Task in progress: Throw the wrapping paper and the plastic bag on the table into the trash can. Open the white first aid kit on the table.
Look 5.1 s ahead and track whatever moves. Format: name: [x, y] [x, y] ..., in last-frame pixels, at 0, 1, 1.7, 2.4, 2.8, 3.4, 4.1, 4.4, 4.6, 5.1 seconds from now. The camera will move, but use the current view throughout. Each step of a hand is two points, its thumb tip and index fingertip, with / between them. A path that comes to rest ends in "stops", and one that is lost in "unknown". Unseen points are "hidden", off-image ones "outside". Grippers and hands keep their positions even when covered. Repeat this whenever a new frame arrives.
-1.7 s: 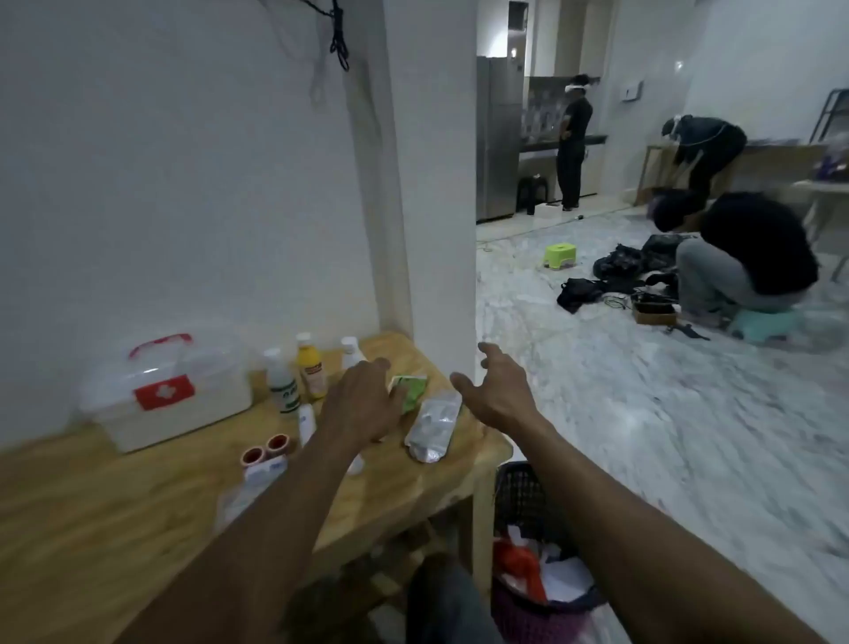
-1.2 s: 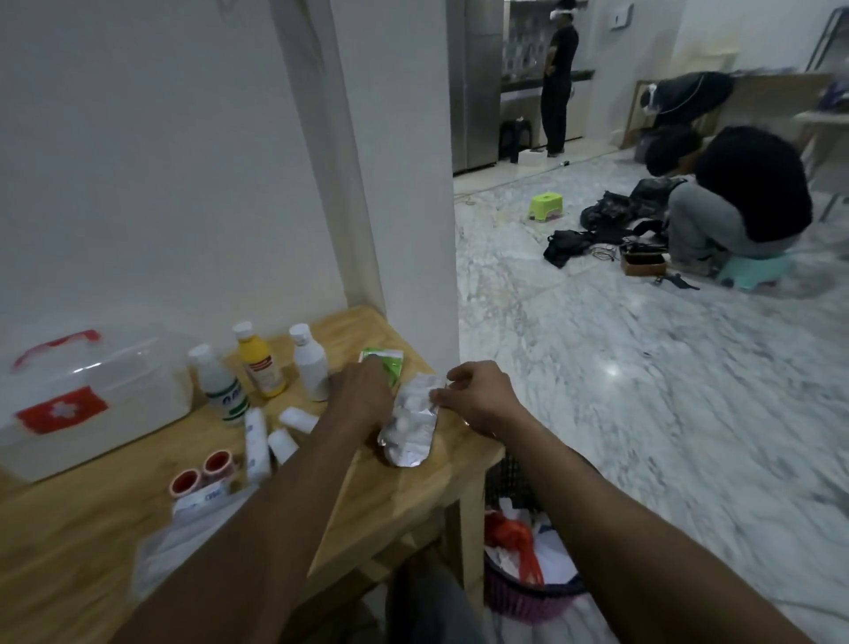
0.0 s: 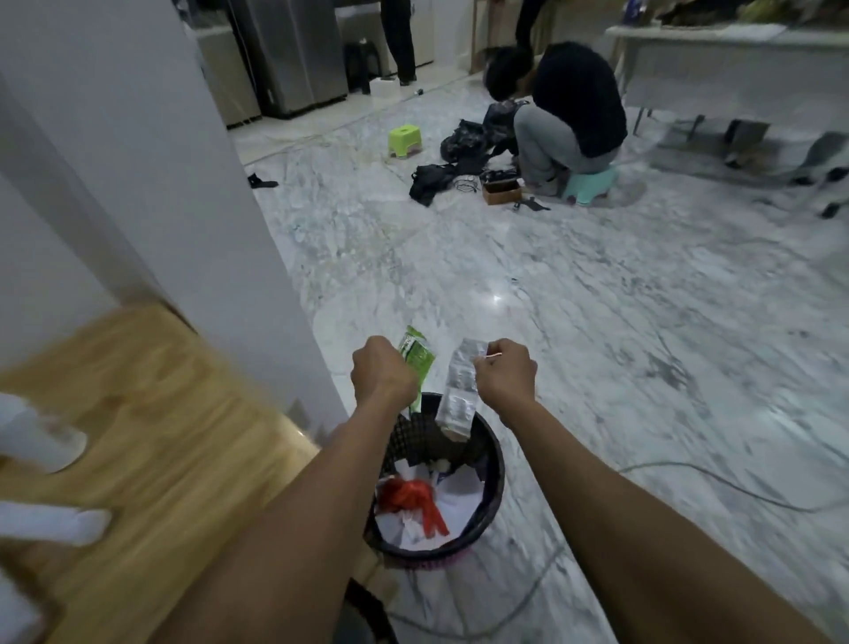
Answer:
silver plastic bag: [460, 389] [447, 499] [447, 499] hidden hidden hidden hidden hidden hidden hidden
left hand: [396, 382]/[393, 373] [369, 304]/[335, 294] outside unknown
right hand: [485, 359]/[483, 357] [430, 309]/[435, 297] outside outside outside outside outside outside outside outside

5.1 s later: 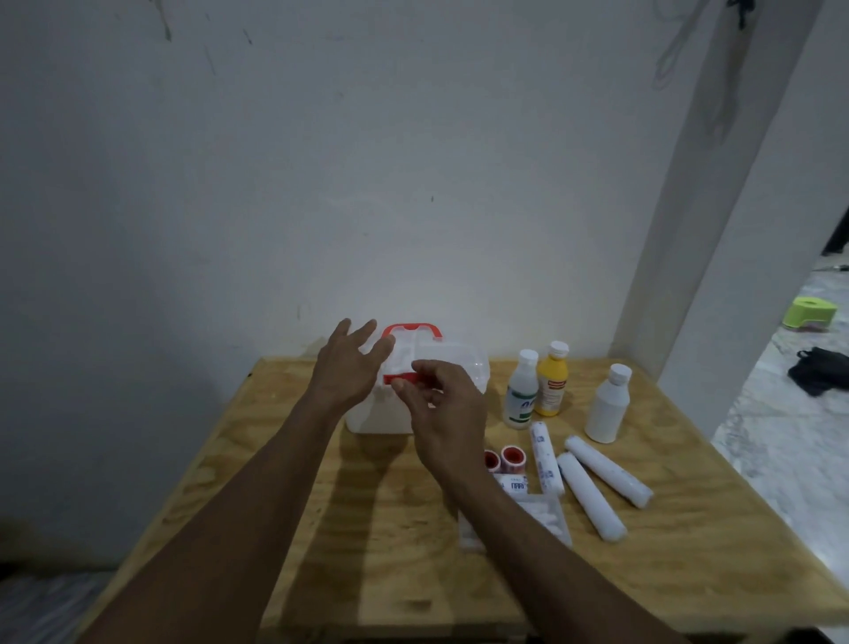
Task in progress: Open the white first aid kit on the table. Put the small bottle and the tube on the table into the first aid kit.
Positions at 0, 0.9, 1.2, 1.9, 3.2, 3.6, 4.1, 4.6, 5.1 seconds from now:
clear box of cotton swabs: [524, 522] [524, 522] [524, 522] [524, 522] [524, 522] [524, 522] [498, 510] [470, 329] [444, 372]
left hand: [389, 334]/[372, 318] [312, 297]/[325, 313] [350, 298]/[354, 318] [385, 336]/[360, 330] [396, 351]/[376, 336] [396, 353]/[374, 337] [395, 354]/[375, 339] stops
right hand: [396, 377]/[411, 359] [414, 324]/[420, 323] [414, 244]/[418, 235] [430, 226]/[433, 210] [458, 283]/[458, 274] [456, 505]/[442, 456] [455, 523]/[455, 462] [449, 285]/[473, 270] [421, 352]/[443, 335]

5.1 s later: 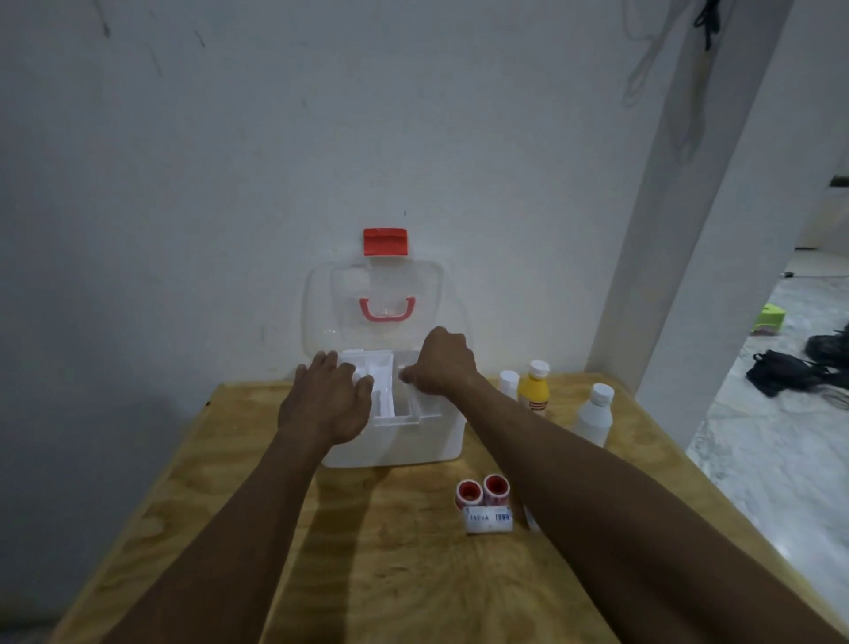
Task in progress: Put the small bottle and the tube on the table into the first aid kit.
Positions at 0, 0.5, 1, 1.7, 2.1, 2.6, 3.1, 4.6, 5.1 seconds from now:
red and white tape roll: [470, 494] [470, 494] [470, 494] [470, 494] [470, 494] [470, 494] [470, 494] [326, 360] [333, 376]
red and white tape roll: [496, 489] [496, 489] [496, 489] [496, 489] [496, 489] [496, 489] [496, 489] [355, 355] [350, 372]
left hand: [365, 377]/[350, 367] [365, 375]/[351, 367] [363, 377]/[350, 369] [364, 378]/[353, 371] [365, 378]/[352, 371] [364, 366]/[345, 354] [456, 480]/[469, 468] [339, 360]/[328, 357] [338, 372]/[335, 371]
right hand: [397, 374]/[421, 354] [404, 384]/[421, 378] [408, 346]/[420, 369] [382, 347]/[395, 369] [385, 351]/[391, 377] [404, 335]/[418, 362] [508, 476]/[493, 462] [351, 357]/[353, 348] [347, 370]/[347, 362]

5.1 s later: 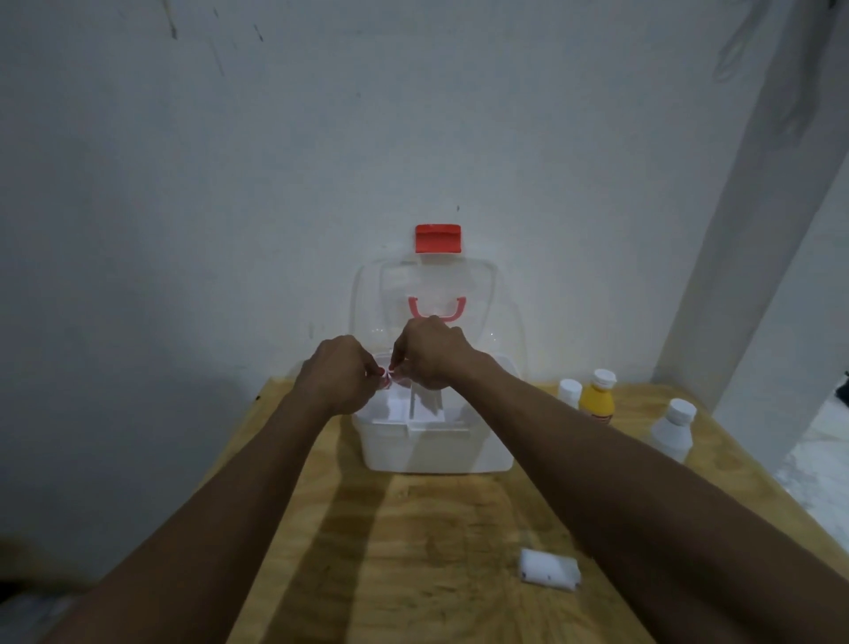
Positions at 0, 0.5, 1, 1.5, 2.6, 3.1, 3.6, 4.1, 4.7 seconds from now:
short labelled gauze roll: [549, 570] [549, 570] [549, 570] [549, 570] [493, 497] [381, 377] [396, 402] [394, 403] [370, 398]
white tube with blue print: [604, 536] [604, 536] [604, 536] [604, 536] [551, 497] [442, 370] [424, 401] [424, 398] [433, 399]
left hand: [385, 373]/[382, 372] [389, 375]/[379, 378] [385, 376]/[379, 372] [421, 371]/[415, 348] [523, 505]/[498, 506] [391, 383]/[374, 392] [396, 399]/[388, 393] [400, 400]/[386, 380] [511, 430]/[493, 413]
right hand: [394, 371]/[393, 363] [385, 371]/[395, 364] [392, 370]/[393, 360] [472, 360]/[468, 354] [530, 480]/[542, 462] [429, 370]/[446, 355] [416, 377]/[430, 361] [418, 377]/[436, 368] [567, 404]/[576, 400]

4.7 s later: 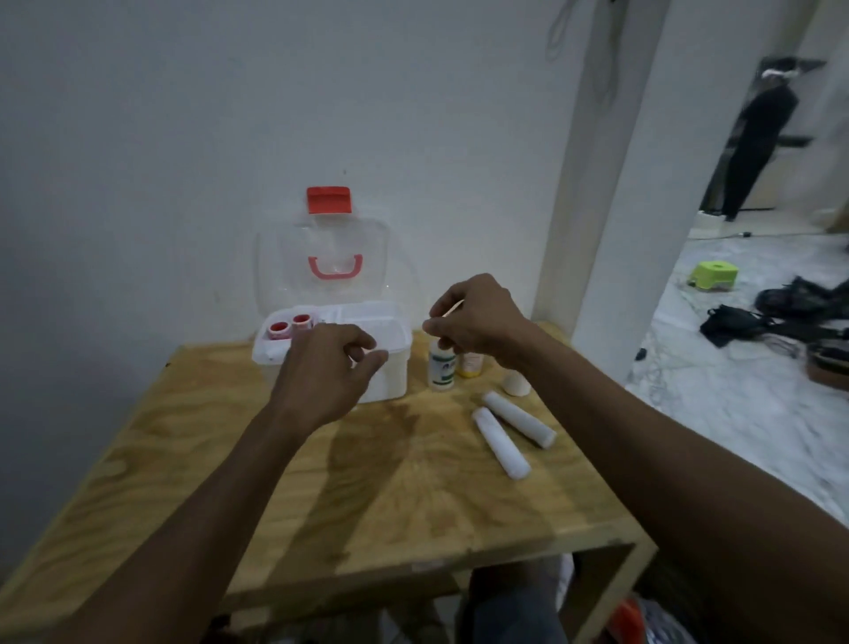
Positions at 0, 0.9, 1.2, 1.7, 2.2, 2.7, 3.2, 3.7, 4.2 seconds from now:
long white bandage roll: [501, 442] [492, 440] [471, 430] [373, 326] [351, 315] [348, 346] stops
long white bandage roll: [519, 418] [518, 420] [512, 416] [411, 313] [372, 317] [368, 348] stops
left hand: [384, 350]/[372, 340] [505, 431]/[472, 415] [485, 422]/[463, 422] [383, 315]/[365, 277] [362, 318]/[353, 304] [344, 327]/[356, 332] [335, 327]/[351, 329] [348, 319]/[356, 309] [450, 317]/[437, 285]
right hand: [430, 327]/[437, 323] [511, 425]/[524, 405] [518, 425]/[518, 414] [410, 315]/[409, 263] [372, 320]/[370, 301] [368, 342]/[362, 320] [371, 344]/[362, 318] [389, 323]/[369, 302] [515, 288]/[506, 272]

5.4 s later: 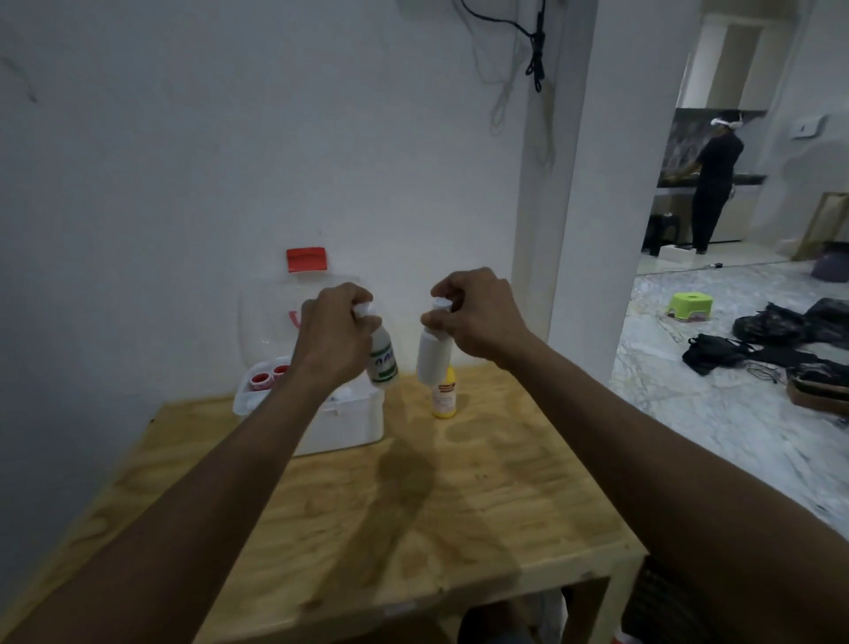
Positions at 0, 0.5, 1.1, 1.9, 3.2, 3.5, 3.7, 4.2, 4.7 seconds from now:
white bottle with green label: [378, 348] [329, 341] [339, 376] stops
yellow bottle with white cap: [444, 393] [444, 393] [444, 393] [444, 393] [353, 313] [335, 338] [340, 349] [346, 365] [349, 365]
plain white bottle: [434, 348] [357, 343] [364, 377] stops
left hand: [372, 315]/[366, 294] [319, 316]/[316, 295] [336, 358]/[334, 345] [336, 366]/[332, 339] [305, 375]/[285, 372] stops
right hand: [424, 314]/[436, 293] [343, 315]/[354, 296] [349, 368]/[358, 348] [361, 367]/[362, 335] [369, 280]/[369, 265] [344, 315]/[342, 299] [347, 331]/[344, 316] [342, 357]/[345, 334] [341, 338]/[344, 318]

